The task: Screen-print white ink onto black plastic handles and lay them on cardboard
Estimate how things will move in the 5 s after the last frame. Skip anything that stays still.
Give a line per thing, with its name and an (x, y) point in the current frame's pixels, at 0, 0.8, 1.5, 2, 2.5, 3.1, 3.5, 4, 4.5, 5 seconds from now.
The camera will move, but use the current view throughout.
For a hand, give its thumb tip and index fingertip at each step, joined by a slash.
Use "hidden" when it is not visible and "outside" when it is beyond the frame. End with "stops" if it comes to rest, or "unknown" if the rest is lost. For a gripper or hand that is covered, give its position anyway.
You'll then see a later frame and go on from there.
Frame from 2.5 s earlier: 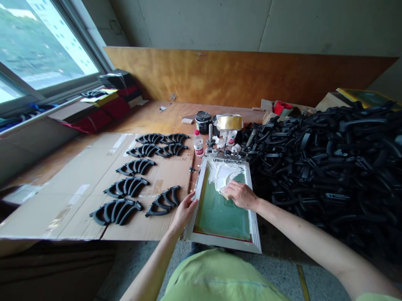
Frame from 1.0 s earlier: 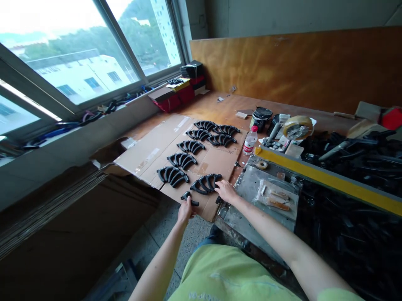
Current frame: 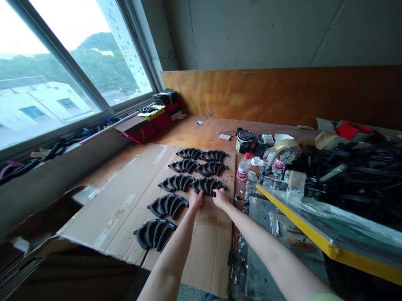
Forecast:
aluminium screen-printing frame with green mesh: (333, 227) (333, 227) (365, 230) (308, 270) (299, 266) (333, 291) (400, 247) (362, 235) (362, 235) (335, 276)
small ink squeegee: (296, 181) (296, 181) (296, 181) (296, 181) (309, 250) (329, 217) (352, 209) stops
bunch of black plastic handles: (210, 185) (235, 203) stops
curved black plastic handle: (197, 186) (209, 195) stops
curved black plastic handle: hidden (390, 272) (292, 234) hidden hidden hidden (297, 235) (237, 243) (218, 247) (218, 247)
left hand: (202, 190)/(200, 191) (217, 237)/(213, 232) (298, 209)/(292, 206) (270, 266)/(253, 239) (261, 259)/(251, 241) (275, 267)/(259, 241) (291, 216)/(285, 203) (251, 251)/(252, 268) (261, 210)/(257, 215) (283, 244)/(274, 234)
right hand: (214, 199)/(214, 191) (396, 292)/(375, 281) (299, 241)/(289, 236) (327, 216)/(328, 199) (306, 247)/(303, 249) (301, 212)/(295, 195) (324, 226)/(322, 219) (330, 278)/(325, 274) (317, 251)/(308, 243) (356, 245)/(336, 236)

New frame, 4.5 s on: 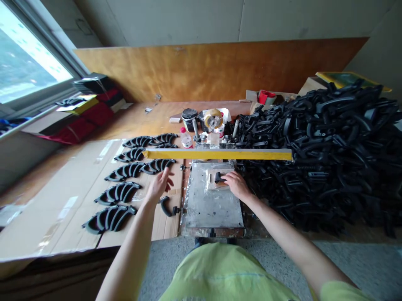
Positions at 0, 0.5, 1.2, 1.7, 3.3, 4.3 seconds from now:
aluminium screen-printing frame with green mesh: (217, 153) (216, 186) (216, 195) (216, 196) (220, 152) (218, 186)
small ink squeegee: (214, 140) (214, 140) (208, 182) (207, 173) (209, 145) (209, 145)
left hand: (170, 162)/(176, 169) (176, 176)/(184, 176) (189, 196)/(188, 189) (188, 195)/(187, 188) unknown
right hand: (227, 182)/(223, 179) (244, 170)/(238, 169) (218, 182)/(217, 185) (216, 176)/(211, 174) (240, 181)/(239, 175) (244, 167)/(239, 166)

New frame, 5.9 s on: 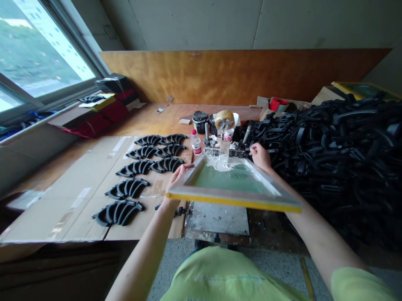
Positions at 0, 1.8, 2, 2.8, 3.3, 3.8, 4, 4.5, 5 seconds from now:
aluminium screen-printing frame with green mesh: (228, 179) (230, 168) (224, 195) (222, 199) (223, 200) (231, 156) (233, 160) stops
small ink squeegee: (224, 149) (224, 149) (224, 149) (221, 186) (222, 176) (227, 144) stops
curved black plastic handle: hidden (224, 182) hidden hidden hidden (227, 183) (225, 181) (154, 231) (156, 217)
left hand: (187, 167)/(194, 167) (185, 161)/(193, 162) (189, 186)/(194, 185) (196, 201)/(194, 194) (196, 200)/(194, 193) (184, 154)/(191, 151) (207, 182)/(212, 184) (159, 226)/(165, 230) (160, 212)/(163, 220)
right hand: (247, 153)/(245, 150) (226, 189)/(223, 185) (251, 178)/(244, 174) (228, 186)/(225, 188) (224, 180)/(220, 178) (241, 175)/(241, 172) (230, 189)/(229, 186) (276, 169)/(271, 168) (266, 171)/(266, 167)

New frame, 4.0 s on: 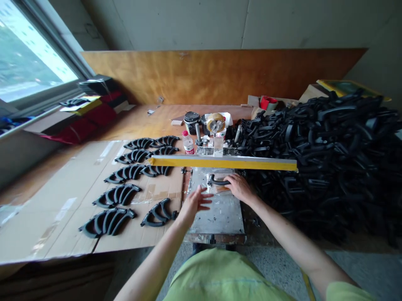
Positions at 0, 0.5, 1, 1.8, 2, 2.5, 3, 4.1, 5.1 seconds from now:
aluminium screen-printing frame with green mesh: (221, 161) (221, 161) (221, 161) (221, 158) (222, 158) (216, 201) (216, 200) (216, 185) (215, 158)
small ink squeegee: (219, 145) (219, 145) (219, 145) (219, 145) (219, 145) (219, 145) (218, 169) (216, 146) (216, 146)
curved black plastic handle: (219, 181) (147, 237) (149, 222) (138, 225) (138, 225) (138, 225) (138, 225) (138, 225) (135, 229)
curved black plastic handle: hidden hidden hidden (215, 183) (214, 182) hidden hidden hidden (138, 245)
left hand: (199, 183)/(205, 185) (153, 232)/(159, 236) (153, 217)/(156, 225) (170, 154)/(180, 155) (171, 156)/(182, 156) (186, 198)/(185, 190) (190, 200)/(188, 194) (172, 173)/(183, 174) (141, 238)/(155, 239)
right hand: (224, 189)/(222, 186) (268, 166)/(263, 165) (258, 169)/(259, 164) (213, 190)/(208, 184) (212, 191)/(208, 182) (237, 162)/(234, 153) (222, 173)/(219, 172) (235, 149)/(234, 145) (166, 214)/(167, 210)

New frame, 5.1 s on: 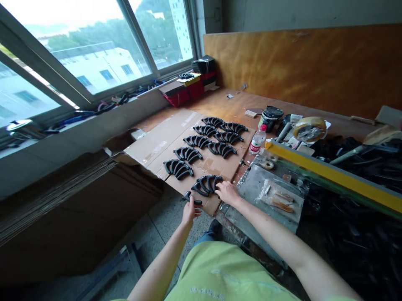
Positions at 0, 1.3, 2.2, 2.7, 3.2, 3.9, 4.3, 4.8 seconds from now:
aluminium screen-printing frame with green mesh: (327, 173) (327, 173) (327, 173) (327, 173) (299, 209) (271, 212) (274, 213) (328, 186)
small ink squeegee: (305, 150) (305, 150) (305, 150) (305, 150) (305, 150) (282, 198) (279, 197) (305, 154)
curved black plastic handle: (217, 183) (224, 162) (234, 168) stops
curved black plastic handle: (211, 183) (218, 161) (226, 166) stops
curved black plastic handle: (205, 185) (214, 161) (219, 164) stops
curved black plastic handle: (199, 188) (208, 160) (213, 163) stops
curved black plastic handle: (192, 199) (202, 161) (206, 163) stops
curved black plastic handle: hidden hidden outside (281, 197) hidden hidden hidden (282, 198)
left hand: (193, 195)/(200, 202) (206, 165)/(206, 170) (238, 187)/(233, 187) (255, 174)/(251, 174) (257, 171)/(256, 177) (244, 195)/(241, 185) (246, 195)/(242, 186) (265, 152)/(267, 151)
right hand: (216, 191)/(217, 188) (216, 172)/(221, 167) outside (286, 202)/(281, 198) (335, 209)/(322, 203) (288, 203)/(283, 204) (281, 199)/(276, 196) (317, 197)/(317, 191)

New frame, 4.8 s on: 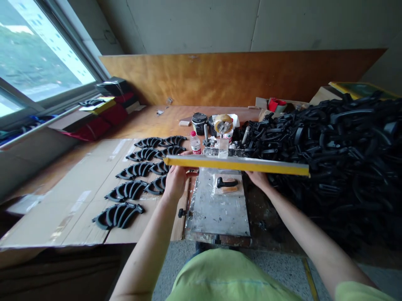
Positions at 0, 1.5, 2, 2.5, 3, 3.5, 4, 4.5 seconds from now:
aluminium screen-printing frame with green mesh: (230, 163) (238, 158) stops
curved black plastic handle: (227, 183) hidden (200, 206) (197, 213) stops
white wiping tissue: hidden hidden (254, 140) (236, 189) (209, 199) (204, 214) (210, 216) (206, 211)

